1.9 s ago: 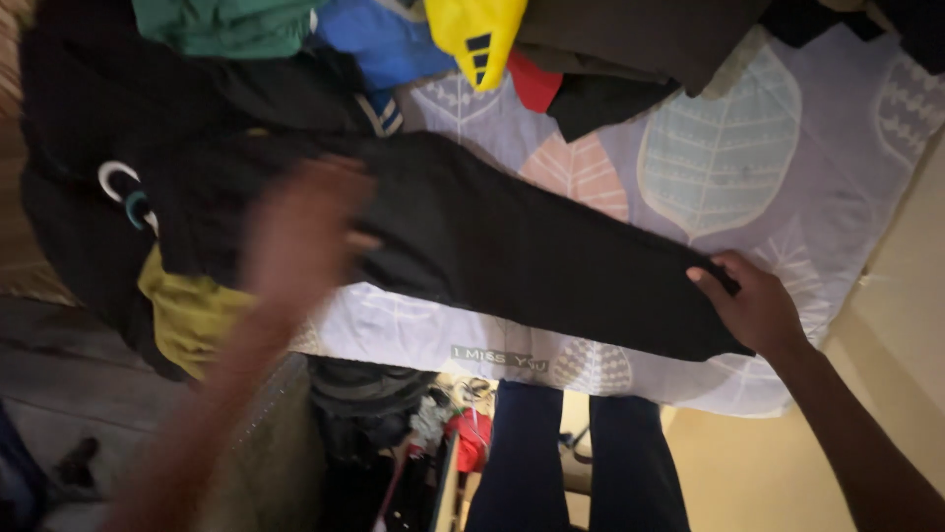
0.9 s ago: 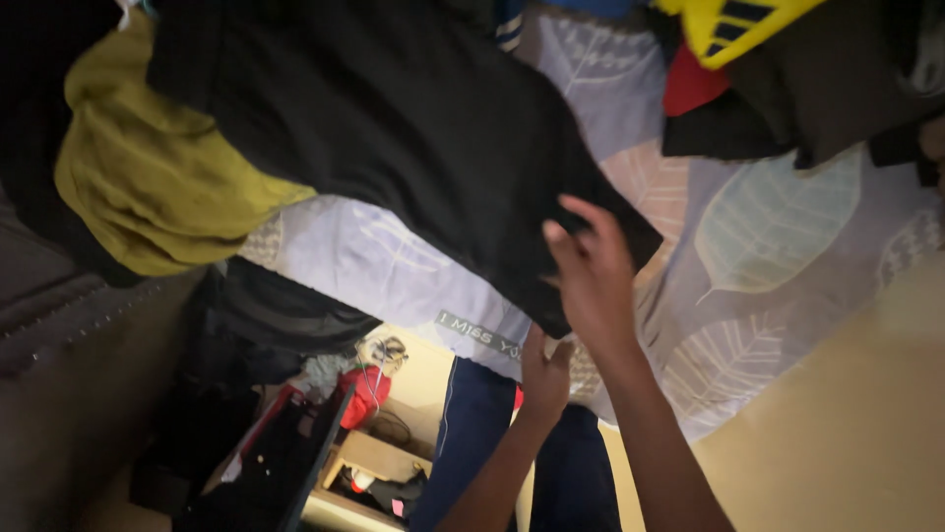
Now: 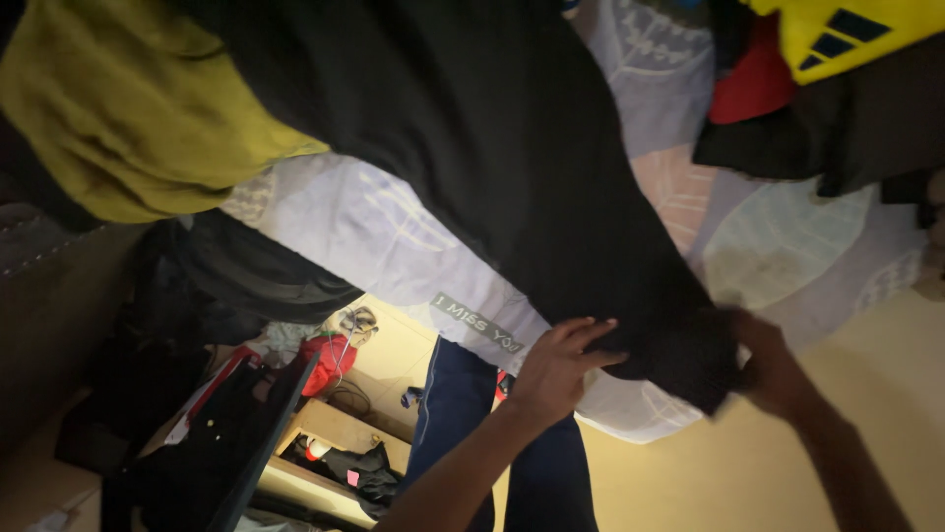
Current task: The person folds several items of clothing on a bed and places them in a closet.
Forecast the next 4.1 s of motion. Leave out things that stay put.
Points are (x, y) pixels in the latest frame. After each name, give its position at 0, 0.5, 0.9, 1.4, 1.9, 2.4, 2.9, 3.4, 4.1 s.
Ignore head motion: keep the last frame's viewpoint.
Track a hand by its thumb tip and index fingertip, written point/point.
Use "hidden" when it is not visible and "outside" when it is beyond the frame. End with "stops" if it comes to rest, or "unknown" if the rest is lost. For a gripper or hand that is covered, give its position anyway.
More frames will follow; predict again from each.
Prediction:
black sweatpants with blue lettering: (495, 140) (485, 127) (487, 136) (488, 144) (516, 154) (571, 149) (502, 144) (495, 177) (536, 217)
left hand: (582, 372)/(615, 358) (592, 352)/(568, 339) (631, 357)/(615, 359) (637, 353)/(621, 363) (637, 370)/(638, 357) (641, 347)/(634, 319) (606, 327)/(589, 323) (582, 363)/(563, 372) (590, 363)/(574, 363)
right hand: (707, 369)/(699, 325) (671, 314)/(685, 298) (701, 321)/(710, 304) (714, 326)/(737, 310) (708, 350)/(725, 343) (746, 345)/(715, 295) (657, 284)/(677, 268) (640, 324)/(664, 332) (617, 347)/(655, 323)

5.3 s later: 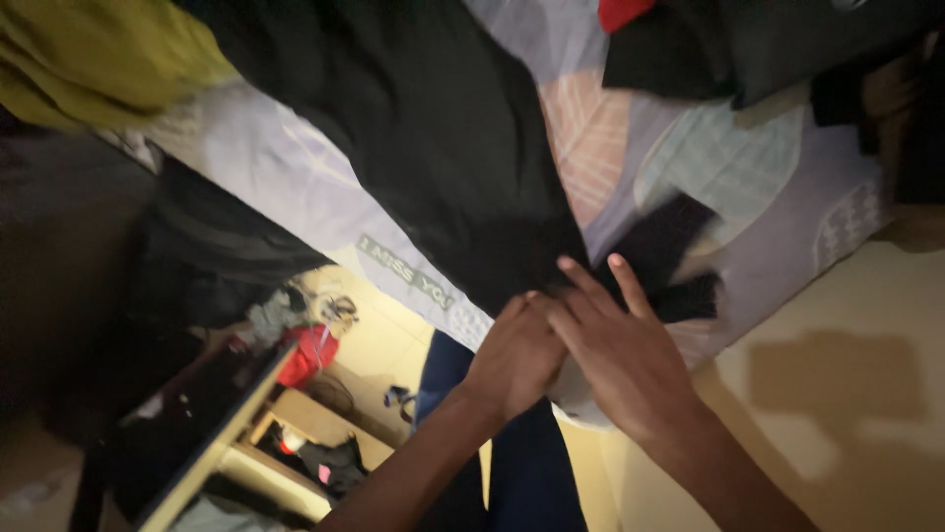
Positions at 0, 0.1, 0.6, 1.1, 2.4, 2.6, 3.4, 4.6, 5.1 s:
black sweatpants with blue lettering: (443, 148) (432, 120) (459, 114) (461, 315) (468, 221) (463, 217) (469, 208) (450, 230) (509, 232)
left hand: (560, 351)/(572, 340) (566, 353)/(586, 333) (373, 167)/(401, 138) (333, 265)/(318, 219) (427, 266)/(428, 200) (491, 352)/(470, 298) (510, 406)/(508, 386) (205, 151)/(214, 143) (315, 173)/(310, 158)
right hand: (580, 351)/(548, 300) (582, 343)/(575, 303) (639, 389)/(654, 375) (689, 379)/(696, 377) (720, 335)/(726, 335) (720, 335)/(752, 343) (720, 355)/(719, 360) (768, 326)/(774, 328) (824, 348)/(835, 358)

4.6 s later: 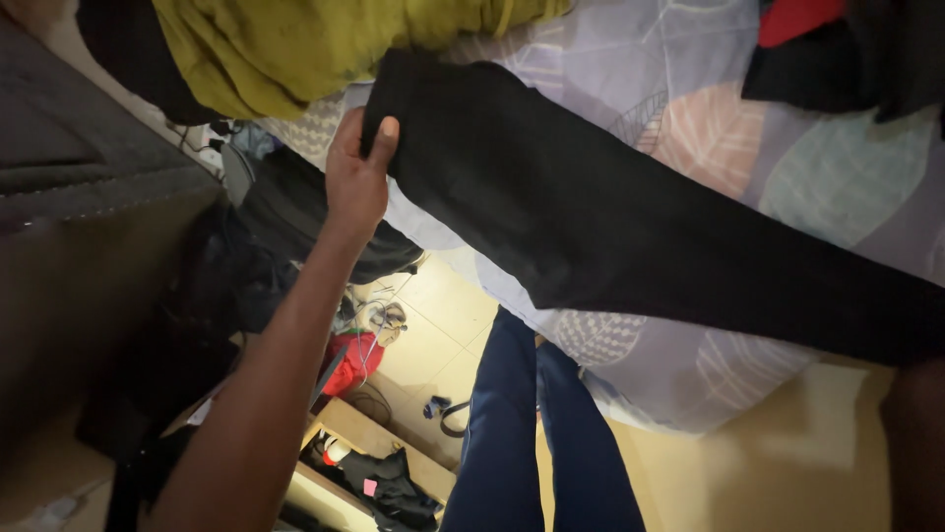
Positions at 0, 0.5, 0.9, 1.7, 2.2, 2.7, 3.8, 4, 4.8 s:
black sweatpants with blue lettering: (605, 222) (625, 234) (587, 194) (597, 207) (526, 167) (567, 199) (527, 198) (535, 197) (498, 451)
left hand: (405, 131)/(397, 126) (536, 153)/(530, 139) (757, 233)/(744, 227) (693, 267)/(716, 212) (655, 278)/(625, 250) (605, 297)/(601, 282) (533, 224)/(487, 182) (535, 220)/(494, 178) outside
right hand: (913, 325)/(915, 327) outside (725, 284)/(750, 268) (825, 281)/(830, 272) (629, 254)/(645, 232) (638, 233)/(648, 207) (540, 169)/(585, 154) (542, 159)/(585, 157) outside/(479, 492)

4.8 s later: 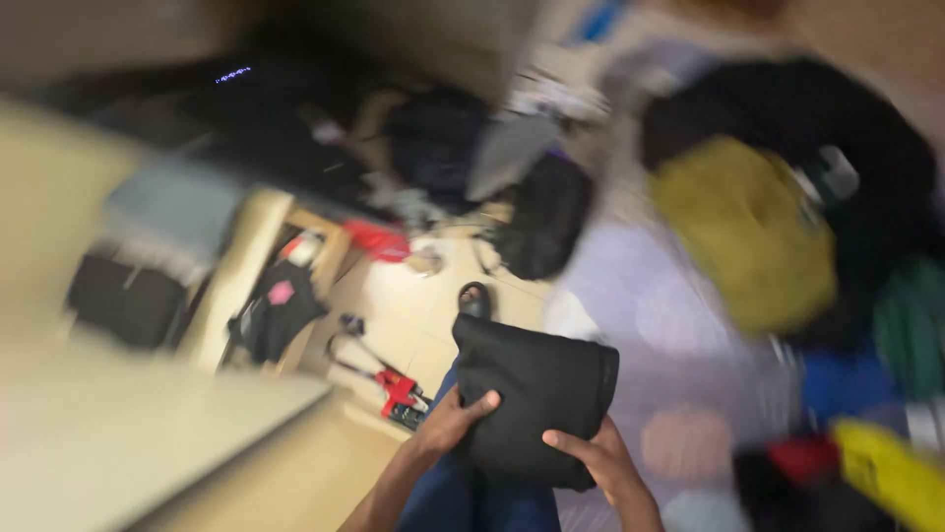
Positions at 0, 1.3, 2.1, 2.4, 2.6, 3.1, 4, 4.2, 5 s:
black sweatpants with blue lettering: (534, 399) (68, 226) (113, 208) (143, 213) (119, 206) (106, 208) stops
black garment with small white logo: (276, 307) (276, 307) (276, 307) (276, 307) (276, 307) (276, 307) (80, 340) (202, 331) (436, 385)
left hand: (497, 393)/(491, 376) (112, 249)/(130, 253) (142, 220)/(137, 244) (155, 219)/(146, 239) (159, 214)/(149, 236) (261, 320)/(259, 331) (140, 349)/(137, 347) (223, 406)/(226, 381) (296, 302)/(310, 315)
right hand: (552, 432)/(556, 399) (114, 211)/(129, 194) (148, 186)/(157, 166) (173, 178)/(173, 160) (143, 182)/(137, 146) (291, 349)/(305, 337) (212, 371)/(228, 333) (274, 390)/(262, 343) (449, 400)/(452, 376)

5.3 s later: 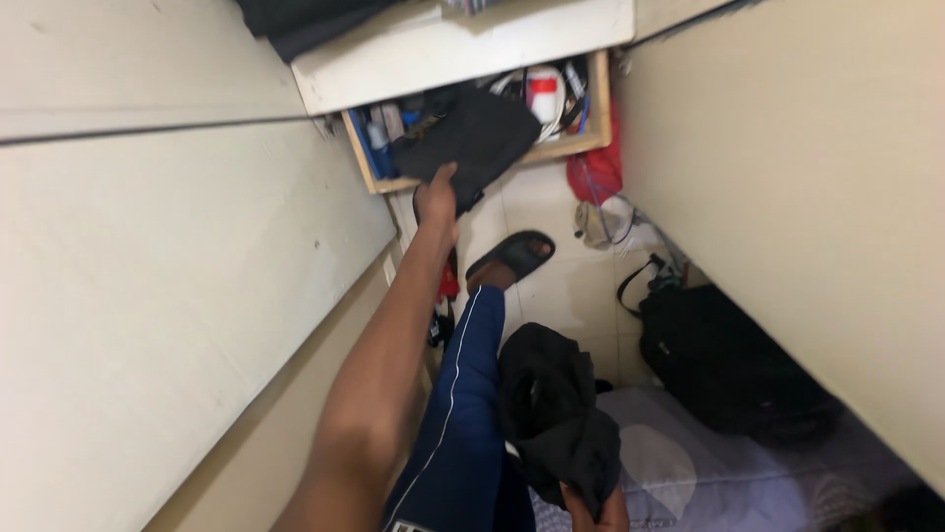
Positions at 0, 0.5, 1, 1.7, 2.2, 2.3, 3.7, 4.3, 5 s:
black garment with small white logo: (558, 414) outside outside outside outside outside stops
black pants with yellow print: (465, 140) outside outside outside hidden outside outside outside outside
left hand: (453, 163)/(448, 168) outside/(571, 474) outside outside outside outside outside outside outside
right hand: (567, 481)/(590, 455) outside outside outside outside outside outside outside outside

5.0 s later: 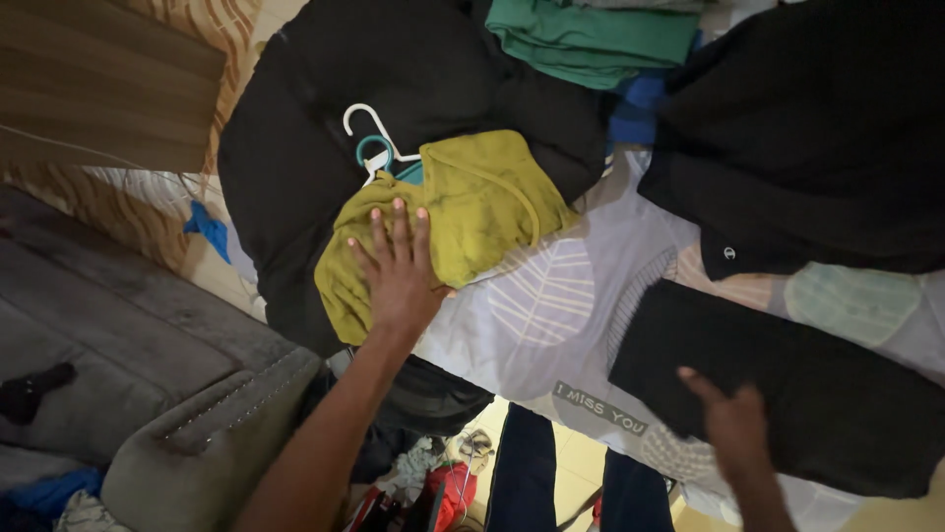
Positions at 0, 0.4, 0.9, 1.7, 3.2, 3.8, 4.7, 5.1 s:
black pants with yellow print: (775, 387) (727, 374) (666, 354) (666, 354) (799, 370) (683, 330) (636, 314) (685, 333)
bundle of olive and black clothes on hangers: (428, 199) (423, 200) (415, 200) (425, 246) (822, 18) (822, 18) (822, 18) hidden
left hand: (451, 289)/(417, 211) (442, 276)/(412, 206) (319, 244)/(244, 244) (413, 396)/(410, 353) (661, 335)/(634, 299) (417, 246)/(402, 230) (459, 267)/(458, 224) (474, 236)/(481, 210)
right hand: (676, 374)/(685, 371) (549, 327)/(549, 321) (462, 232)/(458, 226) (420, 192)/(464, 137) (692, 396)/(688, 385) (566, 348)/(569, 334) (639, 391)/(639, 386) (724, 429)/(750, 417)

